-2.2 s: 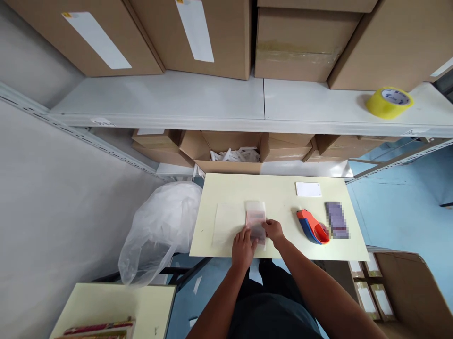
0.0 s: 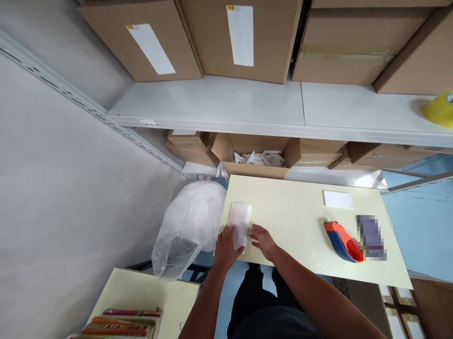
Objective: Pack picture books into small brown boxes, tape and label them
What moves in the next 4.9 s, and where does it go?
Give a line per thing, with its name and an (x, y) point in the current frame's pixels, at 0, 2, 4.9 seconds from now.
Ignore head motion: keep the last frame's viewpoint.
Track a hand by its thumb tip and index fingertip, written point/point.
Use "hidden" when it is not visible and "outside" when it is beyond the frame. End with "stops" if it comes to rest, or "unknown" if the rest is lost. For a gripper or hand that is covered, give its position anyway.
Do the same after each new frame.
translucent white wrapping sheet: (239, 223) hidden (237, 192)
left hand: (240, 244)/(234, 226) outside outside
right hand: (249, 228)/(249, 225) outside unknown

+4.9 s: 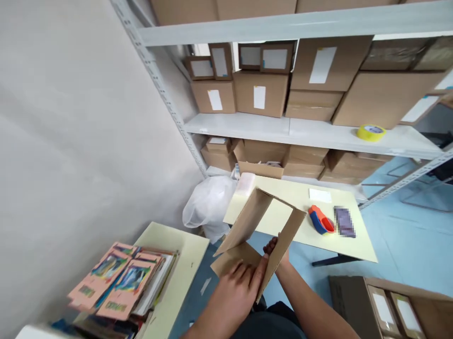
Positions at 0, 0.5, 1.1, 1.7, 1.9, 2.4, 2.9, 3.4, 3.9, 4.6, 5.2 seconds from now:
orange and blue tape dispenser: (320, 220) (320, 220) (320, 220) (320, 220) (320, 220) (320, 220) (320, 220) (320, 220) (320, 220) (320, 220) (315, 211)
small brown cardboard box: (259, 240) (269, 210) (275, 203) (277, 197) (277, 197) (273, 200) (271, 200) (271, 199) (271, 200) (271, 206) (273, 209)
left hand: (250, 280)/(267, 257) (249, 219)/(263, 216) (257, 206)/(264, 207) (252, 195)/(259, 185) (258, 191)/(262, 184) (265, 202)/(266, 194) (258, 196)/(255, 188) (259, 195)/(252, 190) (258, 191)/(254, 187) (258, 194)/(256, 194) (259, 195)/(255, 195)

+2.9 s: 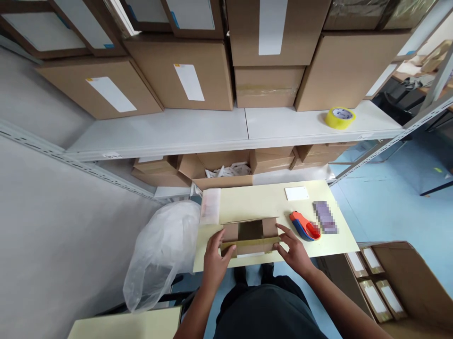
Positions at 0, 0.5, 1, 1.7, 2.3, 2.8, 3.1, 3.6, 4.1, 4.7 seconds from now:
orange and blue tape dispenser: (304, 226) (304, 226) (304, 226) (304, 226) (298, 219) (268, 226) (265, 227) (260, 232) (251, 231) (251, 231)
left hand: (231, 243)/(224, 229) (231, 238)/(220, 227) (230, 233)/(223, 223) (230, 231)/(228, 226) (232, 231)/(228, 227) (236, 232)/(232, 227) (234, 234)/(233, 227) (237, 232)/(242, 236) (225, 237)/(230, 236) (231, 239)/(229, 235)
right hand: (276, 243)/(274, 244) (271, 218)/(266, 217) (270, 224)/(270, 214) (269, 224)/(269, 215) (300, 228)/(301, 229) (276, 228)/(279, 229) (273, 229)/(274, 229) (265, 233)/(266, 233) (253, 233)/(257, 232) (252, 235)/(256, 233)

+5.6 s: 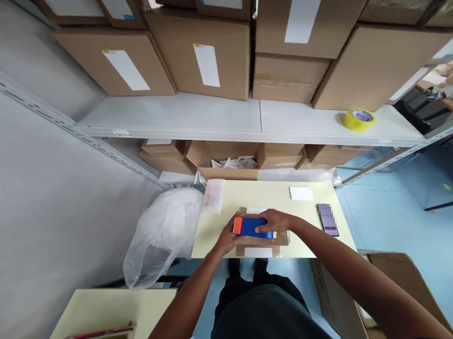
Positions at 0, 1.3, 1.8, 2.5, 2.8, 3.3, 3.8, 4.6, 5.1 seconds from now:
orange and blue tape dispenser: (253, 227) (298, 226) (311, 227) (296, 226) (306, 217) (307, 221) stops
small brown cardboard box: (259, 238) (262, 227) (263, 226) (263, 227) (262, 227) (263, 226) (257, 224) (255, 222) (262, 223)
left hand: (246, 235)/(242, 214) (258, 241)/(263, 215) (257, 241)/(265, 220) (257, 238)/(264, 218) (256, 239)/(263, 219) (260, 237)/(263, 217) (241, 225)/(234, 217) (234, 217)/(233, 213) (227, 225)/(237, 219)
right hand: (256, 231)/(259, 229) (304, 231)/(307, 227) (315, 233)/(318, 229) (297, 228)/(299, 229) (310, 227)/(306, 224) (276, 228)/(278, 216) (280, 227)/(280, 217) (278, 225)/(278, 219) (286, 232)/(281, 229)

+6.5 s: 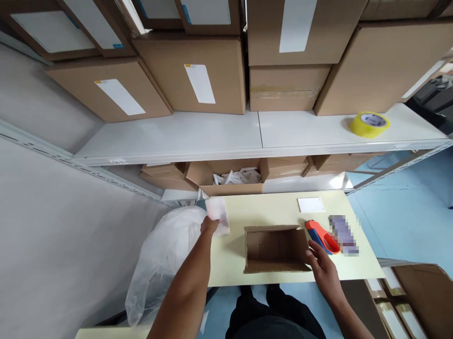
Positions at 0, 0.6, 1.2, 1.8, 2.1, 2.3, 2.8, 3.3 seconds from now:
orange and blue tape dispenser: (321, 237) (321, 237) (321, 237) (321, 237) (321, 237) (321, 237) (321, 237) (315, 228)
translucent white wrapping sheet: (218, 215) (241, 222) (286, 253) (285, 252) (285, 252) hidden hidden hidden
left hand: (219, 220)/(212, 218) (240, 230)/(234, 218) (268, 246)/(270, 237) (257, 264)/(257, 254) (251, 247)/(240, 221) (252, 247)/(252, 233) (251, 244)/(250, 242) (251, 243)/(250, 242)
right hand: (307, 251)/(307, 242) (305, 255)/(303, 245) (307, 254)/(304, 243) (292, 265)/(290, 247) (294, 251)/(299, 230) (294, 251)/(300, 229) (311, 245)/(311, 233) (319, 238)/(320, 237)

